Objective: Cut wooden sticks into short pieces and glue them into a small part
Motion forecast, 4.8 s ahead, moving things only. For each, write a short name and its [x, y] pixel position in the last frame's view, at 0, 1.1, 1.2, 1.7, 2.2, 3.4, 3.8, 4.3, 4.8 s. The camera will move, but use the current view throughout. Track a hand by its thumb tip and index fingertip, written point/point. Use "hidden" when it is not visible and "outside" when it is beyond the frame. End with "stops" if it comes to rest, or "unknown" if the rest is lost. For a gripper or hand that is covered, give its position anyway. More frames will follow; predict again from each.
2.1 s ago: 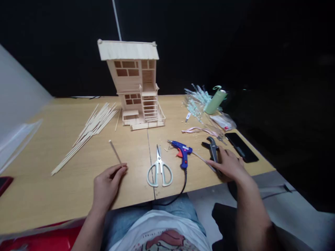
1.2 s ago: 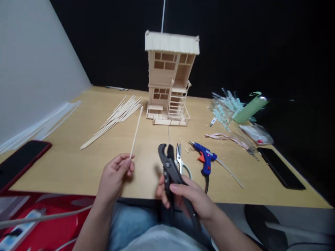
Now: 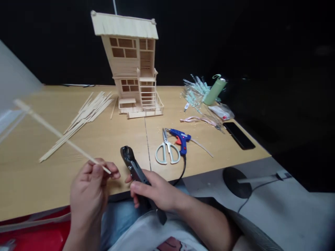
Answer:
long thin wooden stick: [71, 144] [97, 175] [97, 177] [84, 188] [80, 194] [75, 195] [82, 194] [79, 199] [81, 196]
black cutting pliers: [139, 178] [139, 146] [142, 147] [136, 177] [130, 176] [124, 171] [128, 168] [124, 170] [126, 172]
left hand: [103, 165]/[105, 166] [121, 170]/[128, 164] [119, 170]/[124, 164] [112, 174]/[119, 165] [112, 172]/[115, 166] [105, 169]/[107, 166] [110, 167]/[112, 164] [105, 170]/[107, 167] [107, 169]/[109, 166]
right hand: [128, 186]/[128, 184] [125, 159]/[131, 152] [129, 155]/[134, 151] [124, 191]/[128, 187] [122, 186]/[128, 190] [116, 181]/[128, 189] [121, 177]/[131, 186] [120, 180]/[129, 181] [116, 189]/[128, 191]

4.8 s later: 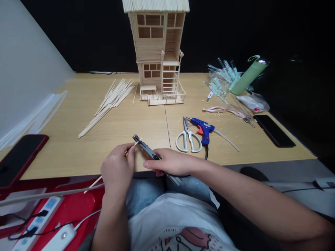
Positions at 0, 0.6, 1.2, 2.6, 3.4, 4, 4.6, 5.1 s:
long thin wooden stick: [112, 167] [118, 176] [116, 166] [120, 164] [117, 173] [124, 182] stops
black cutting pliers: [150, 152] [158, 162] [163, 160] [159, 159] [158, 164] [164, 177] [162, 177] [161, 178]
left hand: [132, 147]/[133, 146] [141, 155]/[141, 153] [135, 149]/[134, 147] [145, 149]/[146, 151] [145, 155]/[145, 157] [151, 167]/[152, 168] [149, 167]/[150, 167] [148, 167]/[149, 169]
right hand: [142, 165]/[152, 169] [153, 170]/[158, 173] [154, 163]/[153, 167] [154, 168]/[159, 171] [150, 177]/[158, 180] [154, 188]/[163, 193] [155, 185]/[159, 188] [152, 189]/[159, 190]

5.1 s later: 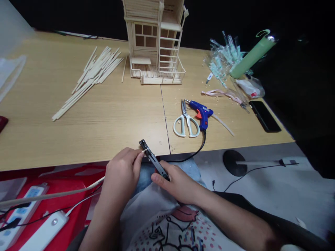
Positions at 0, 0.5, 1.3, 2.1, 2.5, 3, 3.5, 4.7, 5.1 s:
left hand: [142, 154]/[143, 156] [143, 152]/[144, 153] [144, 151]/[144, 155] [144, 152]/[145, 155] [140, 153]/[144, 153] [141, 152]/[144, 151] [141, 151]/[143, 150] stops
right hand: [148, 176]/[154, 176] [148, 173]/[154, 173] [149, 172]/[155, 174] [152, 172]/[157, 177] [148, 173]/[160, 178] [149, 173]/[153, 174] [147, 173]/[151, 170] [151, 170]/[154, 174] [148, 168]/[150, 172]

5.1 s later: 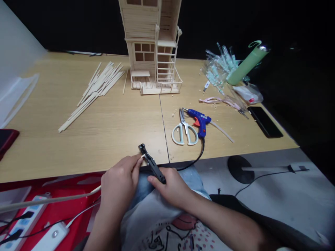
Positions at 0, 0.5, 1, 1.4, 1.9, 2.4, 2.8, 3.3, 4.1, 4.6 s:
long thin wooden stick: [118, 174] [120, 177] [119, 176] [119, 175] [119, 176] [119, 173] [109, 157] [112, 128] [110, 131] [111, 132]
black cutting pliers: [155, 168] [156, 172] [155, 172] [154, 172] [155, 171] [154, 167] [204, 135] [223, 108] [222, 111] [222, 111]
left hand: [140, 160]/[142, 158] [138, 164]/[142, 165] [137, 164]/[142, 163] [137, 164]/[141, 163] [139, 164]/[141, 163] [138, 161]/[140, 159] [128, 147]/[129, 141] [131, 125]/[134, 124] [129, 123]/[127, 122] [129, 125]/[128, 123]
right hand: [148, 178]/[150, 182] [146, 184]/[152, 186] [145, 187]/[148, 181] [146, 186]/[149, 181] [150, 181]/[151, 182] [148, 177]/[145, 174] [195, 147]/[197, 144] [216, 114]/[225, 106] [185, 92]/[183, 92] [167, 94]/[166, 96]

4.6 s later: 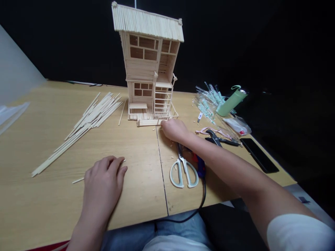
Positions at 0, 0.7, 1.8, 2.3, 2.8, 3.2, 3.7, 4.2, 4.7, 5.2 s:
short wooden stick piece: hidden hidden [156, 167] [141, 180] [140, 184] [140, 183] [140, 180] stops
short wooden stick piece: hidden hidden hidden [138, 190] [140, 188] [140, 186] [140, 183] stops
left hand: [124, 164]/[122, 159] [127, 164]/[124, 159] [143, 178]/[141, 182] [135, 191]/[136, 189] [138, 188]/[136, 190] [138, 187]/[135, 184] [137, 181]/[138, 179] [137, 180]/[137, 182] [126, 179]/[127, 182] [96, 192]/[93, 195]
right hand: [166, 127]/[164, 127] [169, 144]/[168, 146] [161, 166]/[159, 169] [148, 179]/[146, 178] [143, 181]/[143, 184] [144, 181]/[141, 183] [142, 184]/[141, 181] [142, 181]/[142, 183] [142, 182]/[142, 184] [145, 183]/[141, 181]

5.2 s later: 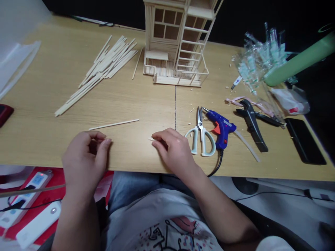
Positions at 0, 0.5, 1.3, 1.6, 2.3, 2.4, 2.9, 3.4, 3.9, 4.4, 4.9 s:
left hand: [107, 139]/[105, 140] [144, 140]/[145, 138] [148, 139]/[148, 137] [148, 138]/[148, 137] [149, 137]/[148, 138] [150, 138]/[149, 138] [147, 134]/[146, 137] [128, 150]/[127, 168] [149, 140]/[148, 132] [149, 138]/[150, 138] [149, 138]/[149, 138]
right hand: [154, 141]/[151, 138] [155, 140]/[153, 143] [153, 139]/[152, 136] [152, 138]/[151, 138] [153, 139]/[150, 138] [153, 139]/[151, 139] [153, 137]/[150, 138] [158, 136]/[153, 134] [159, 140]/[156, 142] [152, 137]/[152, 140] [182, 143]/[180, 145]

